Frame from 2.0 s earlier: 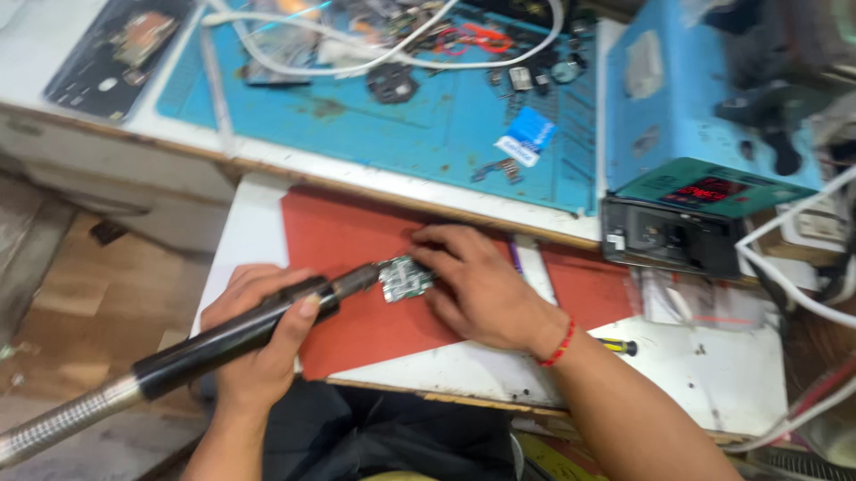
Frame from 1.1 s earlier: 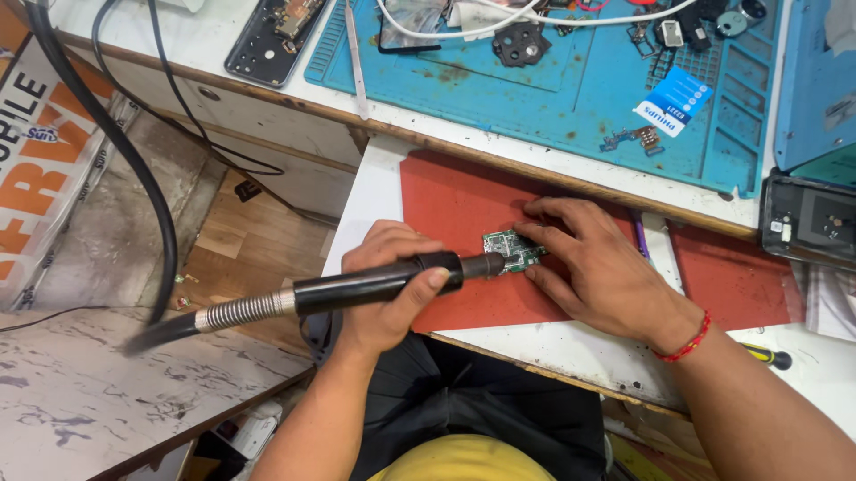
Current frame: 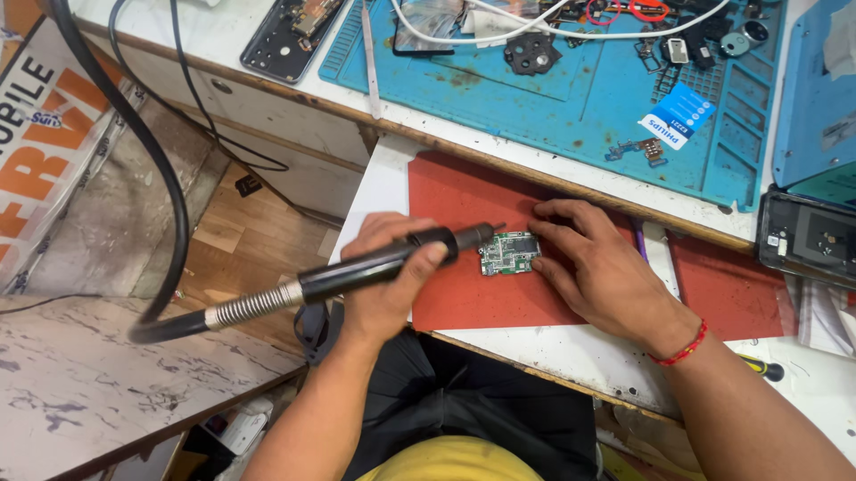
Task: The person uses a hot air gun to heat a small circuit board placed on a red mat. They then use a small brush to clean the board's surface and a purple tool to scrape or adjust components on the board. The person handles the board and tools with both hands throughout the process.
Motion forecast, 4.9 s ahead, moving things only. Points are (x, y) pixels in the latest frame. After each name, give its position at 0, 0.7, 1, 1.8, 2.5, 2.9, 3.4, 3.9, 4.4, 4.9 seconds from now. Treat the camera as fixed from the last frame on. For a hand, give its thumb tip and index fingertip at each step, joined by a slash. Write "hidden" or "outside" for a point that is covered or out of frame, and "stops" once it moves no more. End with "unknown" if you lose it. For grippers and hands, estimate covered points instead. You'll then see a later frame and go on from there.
black hot air gun: (377, 266) (364, 270) (361, 268) (383, 281) (379, 275) (372, 264) (359, 264) (365, 271) (357, 269) (368, 266)
left hand: (442, 248)/(430, 226) (438, 256)/(431, 233) (442, 258)/(433, 235) (449, 268)/(440, 243) (448, 265)/(441, 242) (445, 254)/(436, 235) (426, 240)/(419, 222) (433, 255)/(429, 236) (426, 250)/(421, 233) (433, 247)/(425, 230)

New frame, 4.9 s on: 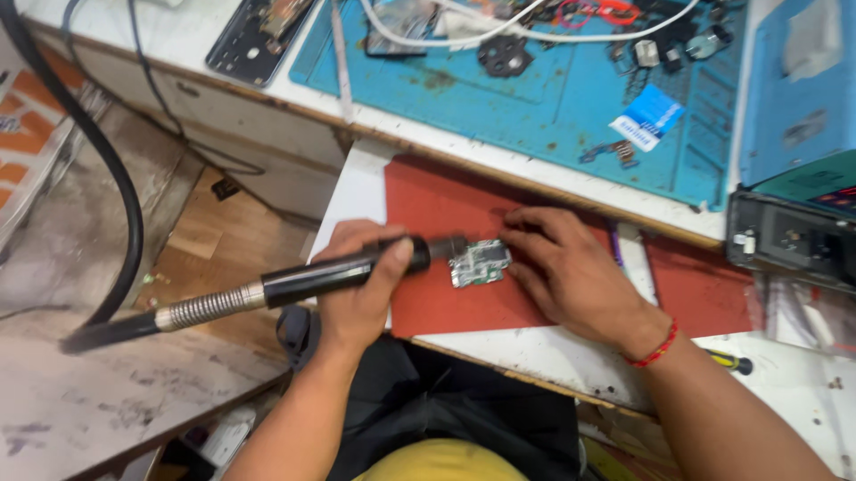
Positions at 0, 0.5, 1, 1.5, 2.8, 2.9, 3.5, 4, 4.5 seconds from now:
black hot air gun: (345, 273) (349, 272) (353, 269) (348, 271) (364, 283) (369, 288) (368, 286) (370, 289) (380, 289)
left hand: (410, 251)/(402, 234) (420, 254)/(411, 237) (425, 259)/(415, 236) (421, 255)/(411, 237) (435, 274)/(424, 247) (435, 272)/(424, 247) (442, 279)/(428, 250) (444, 287)/(433, 256) (454, 295)/(442, 255)

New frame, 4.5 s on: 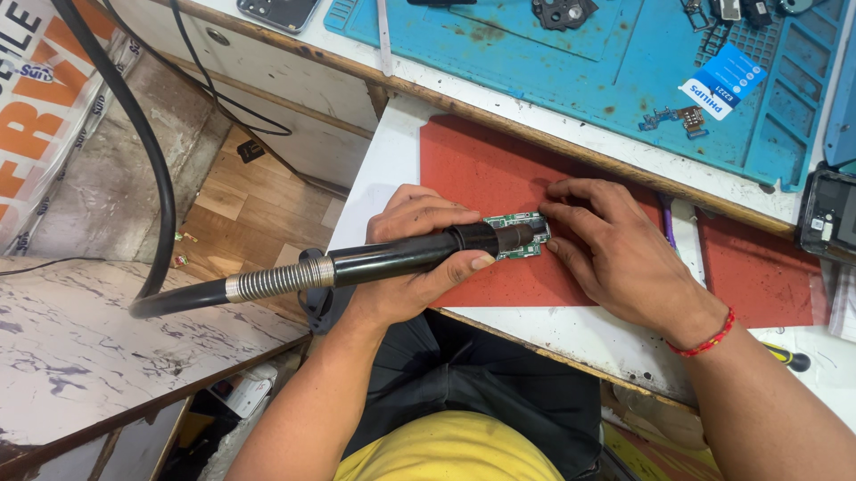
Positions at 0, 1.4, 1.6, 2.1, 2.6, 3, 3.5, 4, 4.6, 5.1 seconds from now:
black hot air gun: (411, 255) (386, 248) (387, 248) (407, 259) (390, 257) (386, 245) (379, 244) (390, 250) (390, 256) (396, 259)
left hand: (489, 266)/(477, 223) (469, 245)/(453, 216) (469, 248)/(458, 223) (484, 271)/(472, 230) (466, 248)/(456, 222) (462, 234)/(449, 214) (458, 231)/(445, 211) (467, 231)/(448, 207) (465, 242)/(451, 216) (471, 247)/(458, 216)

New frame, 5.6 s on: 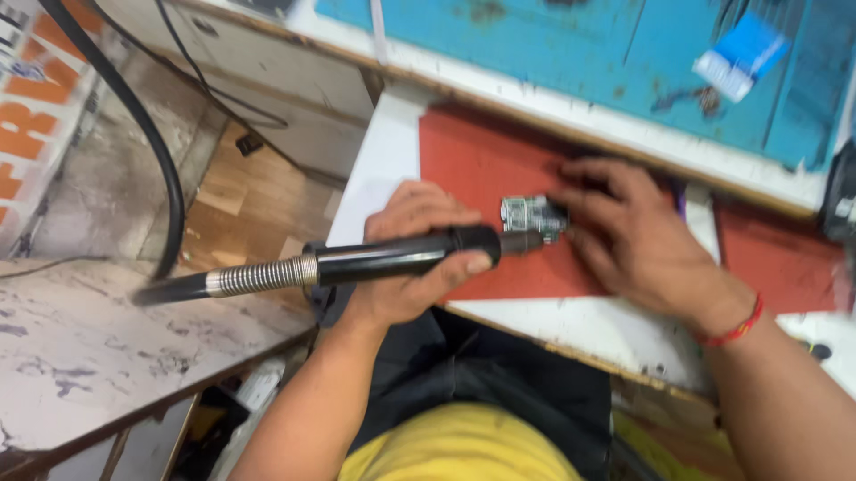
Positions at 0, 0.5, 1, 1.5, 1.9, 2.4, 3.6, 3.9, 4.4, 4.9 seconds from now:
black hot air gun: (405, 257) (401, 248) (401, 245) (405, 239) (409, 239) (397, 242) (400, 255) (402, 251) (445, 263) outside
left hand: (480, 245)/(464, 210) (479, 233)/(462, 198) (479, 232)/(462, 199) (479, 228)/(464, 200) (480, 230)/(462, 198) (465, 220)/(450, 198) (468, 235)/(454, 208) (475, 248)/(463, 213) (398, 272)/(414, 228) outside
right hand: (570, 236)/(557, 191) (568, 228)/(558, 181) (567, 229)/(557, 182) (567, 226)/(556, 184) (566, 227)/(554, 186) (575, 226)/(564, 185) (579, 230)/(570, 188) (575, 233)/(569, 185) (537, 262)/(526, 191) (545, 239)/(593, 148)

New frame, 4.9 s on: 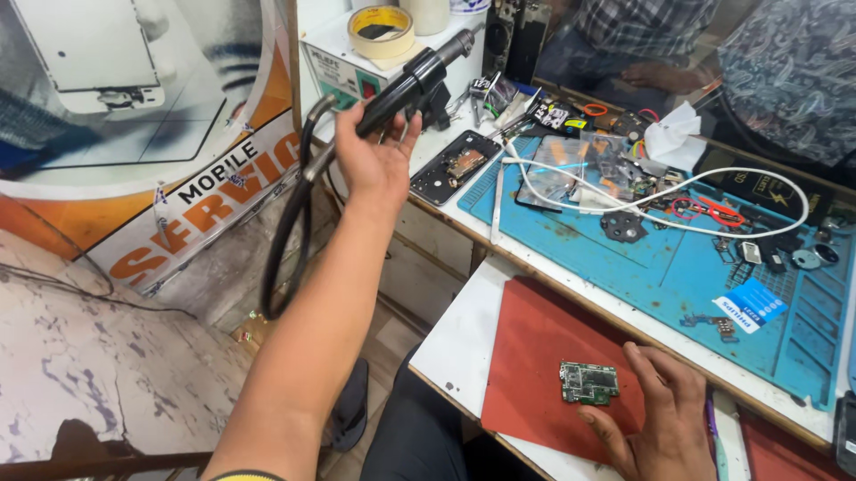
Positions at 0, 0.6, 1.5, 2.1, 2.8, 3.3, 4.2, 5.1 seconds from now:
black hot air gun: (399, 92) (412, 87) (391, 169) stops
small green circuit board: (588, 382) (588, 382) (580, 382) (567, 379) (569, 385) stops
purple toothbrush: (712, 421) (712, 421) (704, 429) (580, 402) (580, 408) (598, 405) (603, 393) (597, 416)
left hand: (358, 107)/(377, 103) (362, 101)/(399, 118) (562, 412)/(554, 356) (555, 413)/(544, 367) (551, 414)/(545, 373) stops
right hand: (584, 409)/(632, 346) (582, 416)/(617, 349) (693, 442)/(716, 438) (615, 450)/(598, 390) (598, 460)/(582, 396) outside/(591, 400) (625, 464)/(603, 393) (631, 473)/(606, 403)

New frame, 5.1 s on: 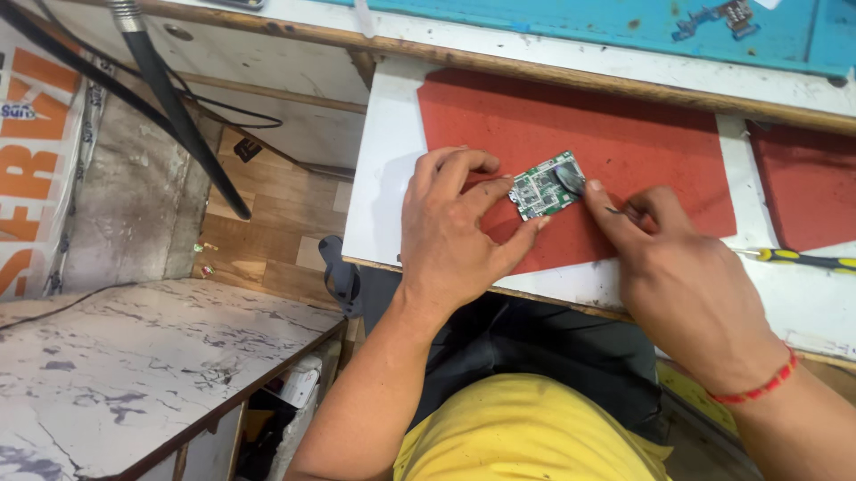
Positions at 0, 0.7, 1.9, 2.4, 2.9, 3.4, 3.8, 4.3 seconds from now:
purple toothbrush: (588, 195) (564, 196) (565, 193) (575, 175) (575, 186) (564, 184) (581, 170) (581, 161)
right hand: (643, 237)/(595, 175) (625, 233)/(576, 179) (623, 233)/(572, 184) (621, 223)/(575, 171) (622, 223)/(576, 174) (620, 223)/(575, 174) (627, 218)/(579, 169) (627, 215)/(575, 160)

